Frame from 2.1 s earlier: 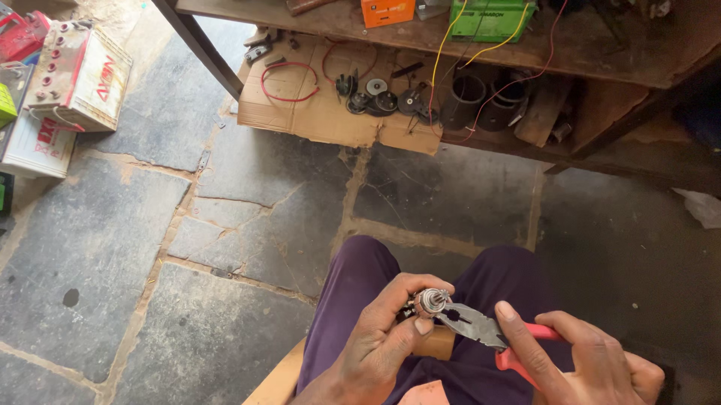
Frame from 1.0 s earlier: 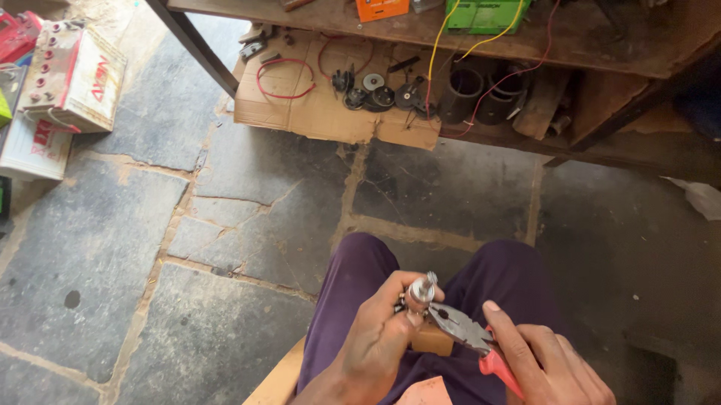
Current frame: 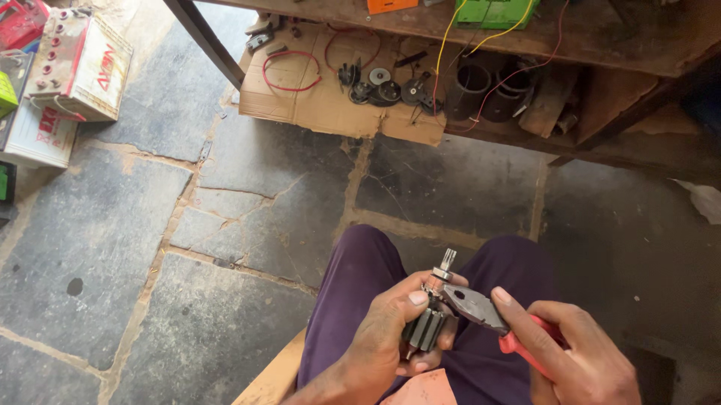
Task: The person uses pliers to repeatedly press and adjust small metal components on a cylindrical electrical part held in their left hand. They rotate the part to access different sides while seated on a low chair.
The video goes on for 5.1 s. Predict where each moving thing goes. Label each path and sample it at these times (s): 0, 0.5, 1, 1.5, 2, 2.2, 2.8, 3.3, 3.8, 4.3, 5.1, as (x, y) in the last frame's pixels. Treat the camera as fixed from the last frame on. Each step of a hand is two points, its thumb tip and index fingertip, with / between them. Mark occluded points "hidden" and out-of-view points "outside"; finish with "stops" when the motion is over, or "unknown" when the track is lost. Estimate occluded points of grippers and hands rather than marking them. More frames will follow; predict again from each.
metal motor armature: (433, 306) (420, 287) (423, 285) (429, 296) (431, 302) (430, 300) (428, 297) (423, 303) (411, 291) (427, 296) (405, 276)
red-handled pliers: (509, 331) (530, 321) (488, 330) (558, 337) (538, 342) (515, 348) (559, 340) (544, 334) (530, 328) (493, 350) (625, 322)
left hand: (418, 291)/(460, 285) (414, 285)/(438, 266) (431, 291)/(438, 260) (413, 277)/(455, 269) (416, 289)/(455, 272) (412, 286)/(450, 268) (408, 292)/(446, 269) (402, 284)/(447, 278) (391, 261)/(442, 272) (409, 288)/(447, 272) (380, 248)/(427, 260)
right hand: (525, 336)/(500, 297) (516, 334)/(509, 302) (492, 358)/(484, 309) (540, 340)/(563, 294) (538, 354)/(539, 301) (515, 361)/(511, 307) (551, 348)/(558, 294) (534, 355)/(546, 293) (516, 349)/(517, 304) (487, 366)/(478, 316) (585, 322)/(571, 291)

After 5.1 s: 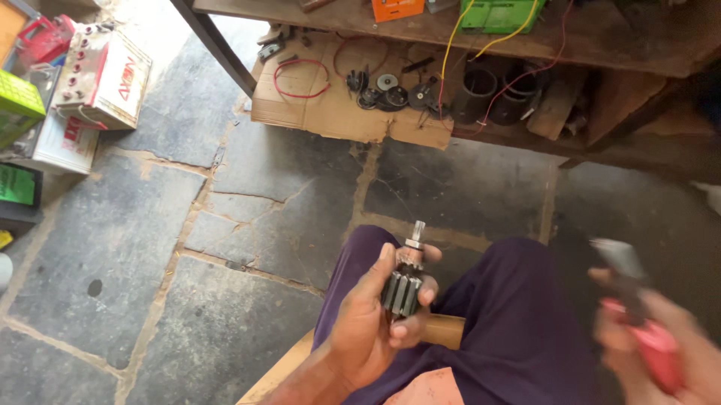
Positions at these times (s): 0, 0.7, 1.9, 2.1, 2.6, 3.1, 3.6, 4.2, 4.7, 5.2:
metal motor armature: (407, 275) (420, 284) (430, 292) (429, 291) (428, 293) (431, 303) (426, 302) (425, 298) (431, 300) (429, 308)
red-handled pliers: (638, 318) (514, 332) (503, 341) (501, 340) (503, 346) (504, 355) (496, 348) (515, 326) (518, 319) (521, 331)
left hand: (382, 248)/(428, 258) (405, 280)/(436, 258) (416, 298)/(447, 278) (414, 297)/(446, 277) (412, 295)/(448, 280) (416, 304)/(451, 294) (410, 284)/(445, 281) (400, 267)/(452, 275) (408, 280)/(451, 271) (399, 273)/(457, 282)
right hand: (595, 319)/(580, 288) (512, 350)/(504, 294) (505, 358)/(502, 306) (500, 358)/(499, 306) (506, 363)/(502, 313) (504, 362)/(496, 313) (504, 363)/(495, 303) (524, 336)/(507, 283) (517, 333)/(512, 282) (521, 335)/(512, 284)

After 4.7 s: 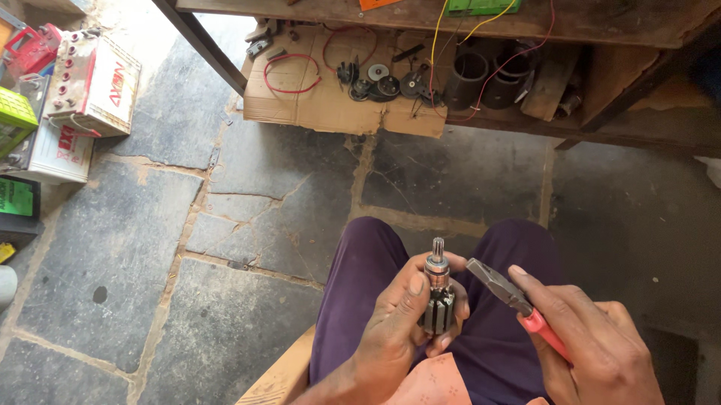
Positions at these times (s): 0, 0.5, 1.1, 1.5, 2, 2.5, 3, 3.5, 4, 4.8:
metal motor armature: (438, 294) (436, 301) (420, 300) (415, 302) (424, 298) (431, 299) (436, 292) (442, 295) (440, 300) (430, 288)
red-handled pliers: (527, 312) (530, 323) (535, 330) (514, 342) (512, 337) (511, 339) (521, 325) (519, 332) (525, 338) (526, 305)
left hand: (414, 273)/(458, 264) (405, 267)/(464, 275) (402, 267)/(469, 277) (397, 266)/(455, 283) (396, 262)/(467, 273) (409, 271)/(467, 268) (400, 274)/(461, 254) (403, 284)/(459, 253) (476, 324)/(466, 267) (455, 316)/(453, 261)
right hand: (527, 326)/(520, 274) (530, 328)/(521, 276) (531, 331)/(522, 281) (513, 346)/(501, 295) (509, 341)/(496, 290) (510, 341)/(498, 295) (520, 334)/(510, 285) (511, 339)/(503, 289) (523, 342)/(507, 301) (521, 318)/(512, 272)

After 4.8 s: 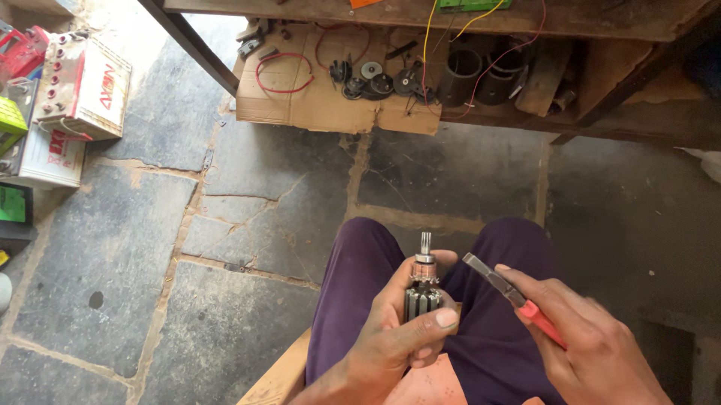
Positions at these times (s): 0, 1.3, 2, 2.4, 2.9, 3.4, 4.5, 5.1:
metal motor armature: (424, 289) (427, 295) (431, 312) (432, 318) (424, 302) (428, 302) (443, 319) (438, 315)
red-handled pliers: (522, 304) (497, 348) (490, 354) (490, 361) (493, 346) (533, 320) (532, 331) (529, 338)
left hand: (449, 318)/(447, 261) (446, 320)/(448, 267) (453, 317)/(466, 284) (449, 310)/(459, 289) (439, 322)/(444, 277) (418, 318)/(454, 286) (442, 341)/(475, 292) (456, 338)/(468, 303)
right hand: (517, 316)/(507, 271) (497, 368)/(484, 336) (481, 370)/(476, 326) (482, 365)/(476, 330) (488, 360)/(487, 313) (544, 327)/(521, 274) (544, 331)/(519, 290) (544, 337)/(506, 286)

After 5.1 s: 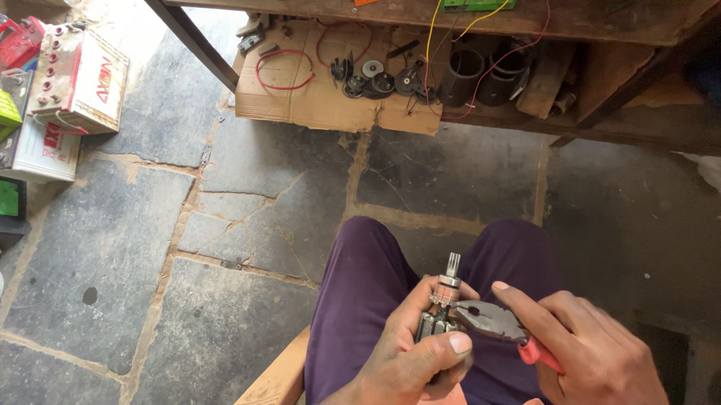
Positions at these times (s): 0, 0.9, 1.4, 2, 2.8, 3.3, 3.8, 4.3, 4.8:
metal motor armature: (440, 312) (456, 303) (458, 301) (458, 309) (461, 317) (445, 294) stops
red-handled pliers: (526, 335) (557, 306) (570, 361) (570, 328) (565, 305) (571, 334) (529, 334) (584, 349) (524, 336)
left hand: (460, 335)/(469, 301) (484, 355)/(449, 264) (473, 329)/(460, 260) (473, 343)/(460, 262) (474, 358)/(467, 261) (473, 334)/(446, 256) (476, 339)/(445, 259) (473, 330)/(444, 255) (467, 326)/(439, 255)
right hand: (541, 335)/(505, 284) (531, 312)/(530, 272) (549, 328)/(572, 298) (571, 329)/(567, 302) (561, 308)/(563, 268) (541, 319)/(569, 276) (536, 335)/(522, 296) (532, 332)/(547, 283) (508, 341)/(513, 287)

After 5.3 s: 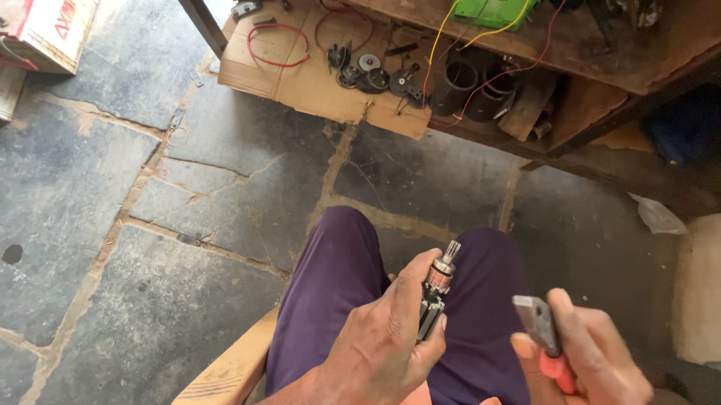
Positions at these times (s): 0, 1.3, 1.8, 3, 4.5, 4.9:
metal motor armature: (433, 295) (430, 280) (435, 290) (458, 305) (477, 342) (472, 327)
red-handled pliers: (551, 353) (491, 338) (505, 325) (531, 305) (525, 353) (529, 343)
left hand: (442, 322)/(429, 253) (435, 307)/(427, 250) (446, 321)/(435, 263) (478, 354)/(450, 280) (466, 395)/(453, 320) (467, 385)/(456, 303)
right hand: (500, 327)/(528, 284) (477, 351)/(467, 322) (485, 332)/(482, 287) (538, 318)/(501, 295) (513, 340)/(528, 305) (519, 330)/(520, 292)

